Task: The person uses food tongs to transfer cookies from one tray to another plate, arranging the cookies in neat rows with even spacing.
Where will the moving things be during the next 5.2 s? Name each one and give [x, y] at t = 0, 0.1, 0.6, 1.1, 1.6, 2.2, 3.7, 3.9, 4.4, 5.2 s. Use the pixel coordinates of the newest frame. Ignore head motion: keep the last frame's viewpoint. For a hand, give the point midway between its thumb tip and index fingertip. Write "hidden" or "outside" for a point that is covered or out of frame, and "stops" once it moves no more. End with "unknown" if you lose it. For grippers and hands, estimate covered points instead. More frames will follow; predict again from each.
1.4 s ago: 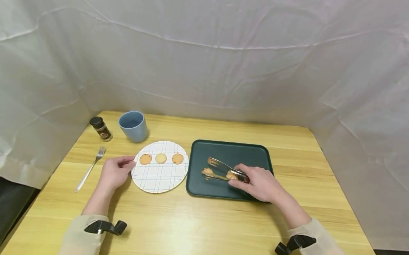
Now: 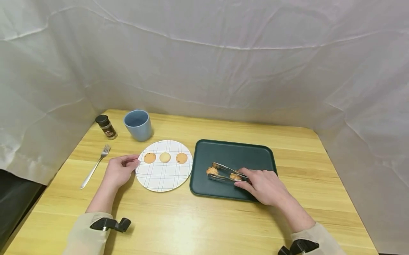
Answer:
metal food tongs: [230, 174] [230, 174] [229, 170] [224, 166] [215, 165] [202, 167] [198, 169] [200, 169] [216, 169] [243, 171]
flower-shaped butter cookie: [212, 171] [212, 171] [211, 167] [206, 164] [196, 164] [184, 165] [177, 171] stops
right hand: [238, 179] [238, 179] [238, 176] [233, 173] [223, 171] [210, 171] [204, 171] [207, 171] [223, 173] [248, 175]

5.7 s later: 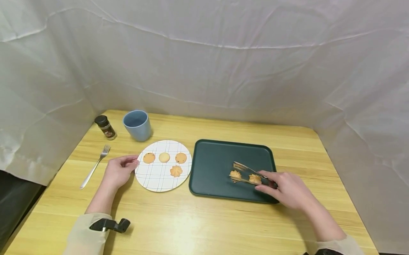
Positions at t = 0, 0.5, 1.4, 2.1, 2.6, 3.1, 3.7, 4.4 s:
metal food tongs: [252, 176] [254, 178] [256, 178] [253, 176] [246, 173] [236, 170] [219, 167] [199, 169]
flower-shaped butter cookie: [235, 176] [235, 175] [237, 174] [234, 171] [227, 169] [217, 167] [201, 166] [181, 167]
right hand: [257, 180] [260, 182] [263, 180] [261, 179] [253, 177] [244, 175] [229, 172] [207, 172]

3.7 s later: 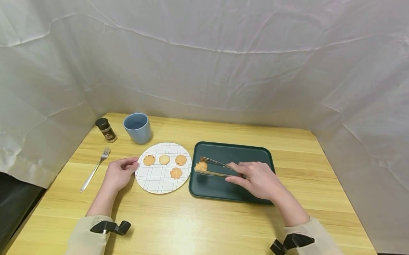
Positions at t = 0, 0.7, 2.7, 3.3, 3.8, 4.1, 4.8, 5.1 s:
metal food tongs: [219, 169] [199, 170] [177, 173] [180, 172] [194, 172] [205, 171] [233, 169] [245, 171]
flower-shaped butter cookie: [201, 167] [181, 169] [161, 173] stops
right hand: [228, 173] [207, 173] [184, 174] [188, 174] [201, 175] [212, 174] [238, 174] [250, 177]

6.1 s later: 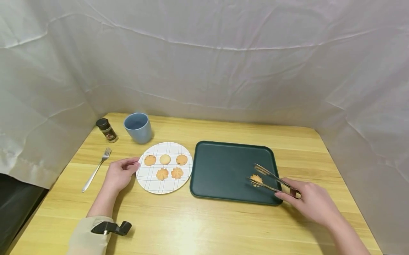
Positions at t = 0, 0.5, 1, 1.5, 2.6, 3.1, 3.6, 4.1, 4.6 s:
metal food tongs: [274, 182] [276, 187] [276, 187] [276, 187] [262, 177] [251, 172] [238, 170] [224, 168] [210, 169]
flower-shaped butter cookie: [256, 181] [256, 181] [257, 180] [256, 179] [243, 171] [232, 167] [220, 165] [206, 166] [192, 167]
right hand: [278, 187] [282, 191] [282, 191] [282, 191] [268, 181] [259, 176] [246, 174] [234, 173] [218, 173]

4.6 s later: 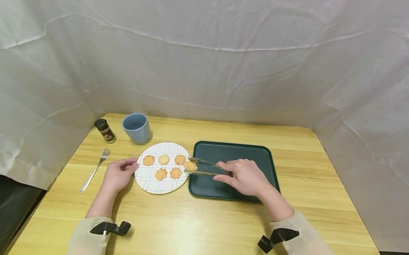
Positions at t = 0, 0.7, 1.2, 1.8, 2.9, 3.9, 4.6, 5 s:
metal food tongs: [208, 169] [185, 172] [176, 171] [165, 169] [160, 171] [196, 159] [241, 156] [265, 152]
flower-shaped butter cookie: [190, 166] [168, 172] [160, 172] [150, 171] [146, 174] stops
right hand: [216, 172] [195, 175] [184, 173] [174, 171] [169, 172] [204, 162] [247, 162] [271, 159]

